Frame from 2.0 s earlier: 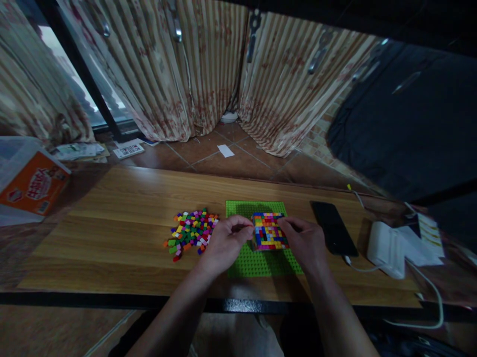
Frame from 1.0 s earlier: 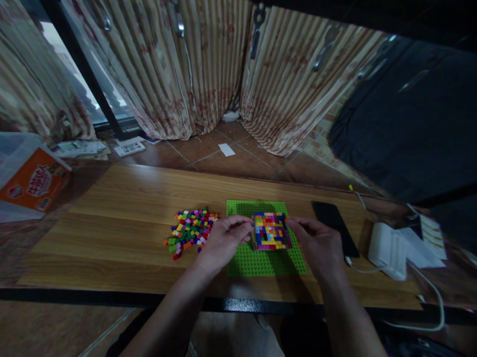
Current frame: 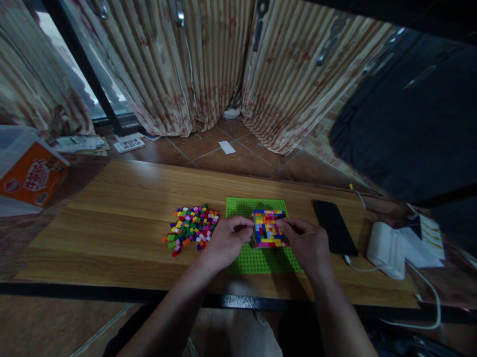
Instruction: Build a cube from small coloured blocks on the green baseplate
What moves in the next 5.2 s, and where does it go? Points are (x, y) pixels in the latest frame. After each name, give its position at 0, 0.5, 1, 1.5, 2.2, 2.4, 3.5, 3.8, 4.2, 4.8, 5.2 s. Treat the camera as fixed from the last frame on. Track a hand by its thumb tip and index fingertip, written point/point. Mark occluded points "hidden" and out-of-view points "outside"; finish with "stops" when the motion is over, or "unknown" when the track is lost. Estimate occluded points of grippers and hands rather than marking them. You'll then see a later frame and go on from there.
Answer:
small orange block: hidden hidden hidden hidden hidden hidden hidden (189, 243) (273, 216) (292, 219) (288, 218)
left hand: (255, 231)/(259, 231) (253, 232)/(258, 231) (255, 232)/(258, 230) (254, 230)/(257, 229) (192, 196)/(191, 195) (188, 198)/(188, 197) (175, 198)/(176, 196) (177, 196)/(177, 195) (195, 196)/(193, 198) (215, 200)/(211, 199) (216, 200)/(211, 200)
right hand: (278, 221)/(277, 223) (280, 221)/(277, 223) (277, 220)/(277, 222) (286, 216)/(284, 222) (207, 258)/(204, 254) (208, 250)/(206, 241) (187, 246)/(186, 245) (185, 244)/(183, 245) (271, 219)/(271, 217) (291, 219)/(289, 217) (290, 220)/(289, 219)

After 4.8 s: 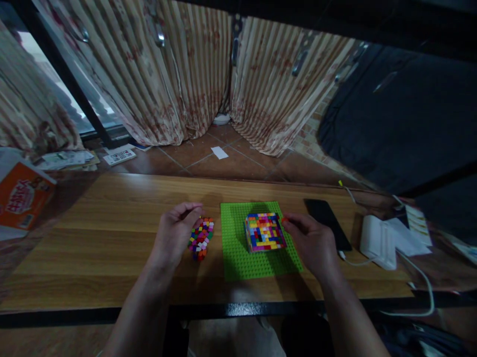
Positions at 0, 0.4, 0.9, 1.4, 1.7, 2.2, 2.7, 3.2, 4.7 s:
small orange block: (285, 220) (282, 220) (272, 221) (273, 222) hidden hidden hidden hidden hidden
left hand: (207, 208)/(203, 208) (208, 208)/(204, 208) (208, 208)/(205, 208) (207, 208)/(203, 208) (208, 208)/(203, 208) (202, 210)/(199, 208) (200, 210)/(199, 209) (199, 210)/(197, 209) (143, 205)/(146, 207)
right hand: (284, 221)/(282, 218) (283, 222)/(282, 221) (275, 222)/(276, 220) (273, 223)/(276, 215) (273, 224)/(277, 213) (275, 222)/(277, 212) (274, 220)/(277, 212) (279, 217)/(280, 212) (173, 259)/(167, 257)

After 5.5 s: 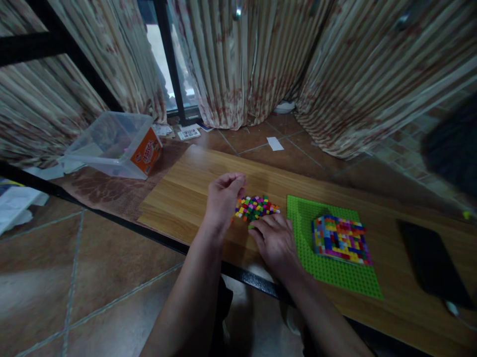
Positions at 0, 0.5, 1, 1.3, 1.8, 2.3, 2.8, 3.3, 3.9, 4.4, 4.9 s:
small lime green block: (251, 231) (339, 217) (379, 236) (367, 229) hidden hidden hidden hidden hidden hidden hidden
small green block: hidden hidden hidden hidden hidden hidden hidden hidden (294, 231) (370, 232) (370, 233)
left hand: (248, 176)/(246, 178) (262, 183)/(257, 185) (287, 191)/(278, 191) (291, 191)/(281, 192) (288, 190)/(278, 191) (282, 190)/(276, 191) (273, 191)/(272, 191) (269, 190)/(269, 190) (272, 190)/(270, 191) (280, 193)/(275, 191) (280, 194)/(276, 192)
right hand: (250, 229)/(250, 231) (339, 220)/(339, 214) (383, 234)/(375, 237) (372, 231)/(365, 233) (365, 228)/(364, 228) (375, 228)/(374, 233) (265, 250)/(264, 241) (263, 238)/(263, 237) (299, 230)/(296, 230) (380, 235)/(376, 234) (377, 234)/(367, 231)

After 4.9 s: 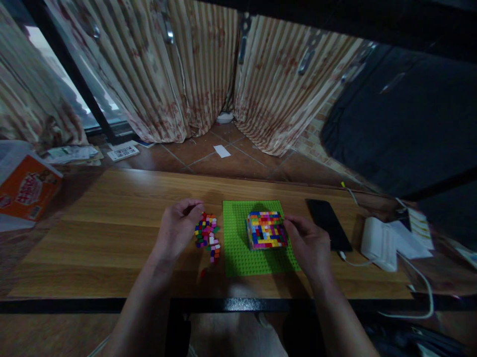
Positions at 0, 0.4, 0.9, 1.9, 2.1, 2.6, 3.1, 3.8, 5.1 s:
small yellow block: hidden hidden hidden hidden hidden hidden hidden (214, 233) (261, 226)
small magenta block: hidden hidden hidden hidden hidden hidden hidden (205, 236) (244, 229)
left hand: (205, 207)/(205, 205) (203, 207)/(205, 206) (204, 207)/(205, 206) (160, 231)/(170, 231) (161, 239)/(173, 236) (175, 241)/(186, 236) (179, 238)/(186, 236) (208, 237)/(205, 240) (245, 232)/(243, 235)
right hand: (285, 221)/(282, 220) (284, 212)/(279, 218) (279, 213)/(277, 219) (201, 283)/(200, 279) (203, 275)/(202, 280) (205, 259)/(199, 265) (207, 261)/(201, 265) (216, 242)/(215, 234) (264, 228)/(259, 227)

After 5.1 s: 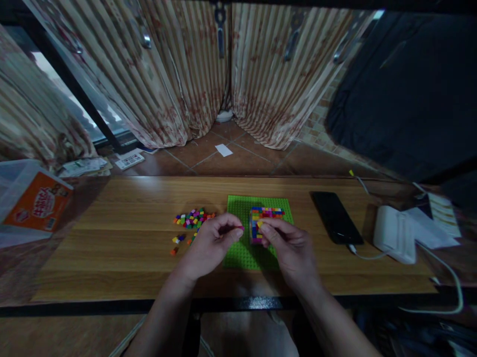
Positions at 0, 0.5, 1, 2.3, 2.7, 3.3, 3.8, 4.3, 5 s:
small magenta block: (242, 228) hidden hidden (245, 228) (250, 226) (258, 222) (259, 222) (258, 222) hidden
left hand: (244, 231)/(242, 234) (248, 234)/(253, 223) (251, 238)/(258, 224) (247, 233)/(251, 218) (250, 231)/(251, 212) (247, 231)/(247, 217) (245, 233)/(251, 223) (247, 235)/(255, 222) (248, 238)/(258, 225)
right hand: (262, 226)/(258, 224) (258, 223)/(255, 223) (260, 222)/(256, 224) (264, 222)/(259, 219) (252, 230)/(249, 226) (262, 226)/(259, 222) stops

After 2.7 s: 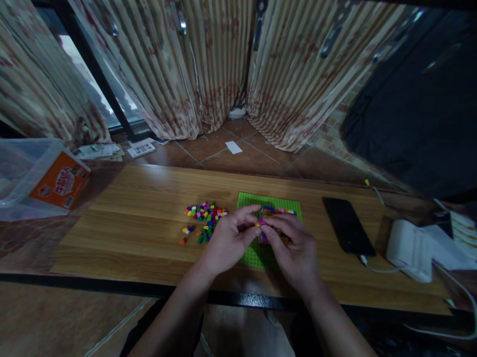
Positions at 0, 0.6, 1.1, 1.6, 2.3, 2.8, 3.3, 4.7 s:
small yellow block: (257, 225) (255, 224) (254, 227) (256, 229) (257, 231) (261, 223) (282, 217) (274, 221)
left hand: (262, 229)/(264, 210) (258, 228)/(259, 215) (255, 231)/(262, 221) (257, 233)/(266, 221) (258, 235)/(269, 224) (260, 226)/(263, 212) (255, 225)/(259, 217) (260, 234)/(269, 232)
right hand: (265, 229)/(261, 224) (275, 225)/(272, 221) (275, 224)/(271, 222) (272, 223)/(271, 224) (273, 224)/(270, 224) (264, 230)/(263, 224) (287, 221)/(284, 218) (279, 223)/(276, 224)

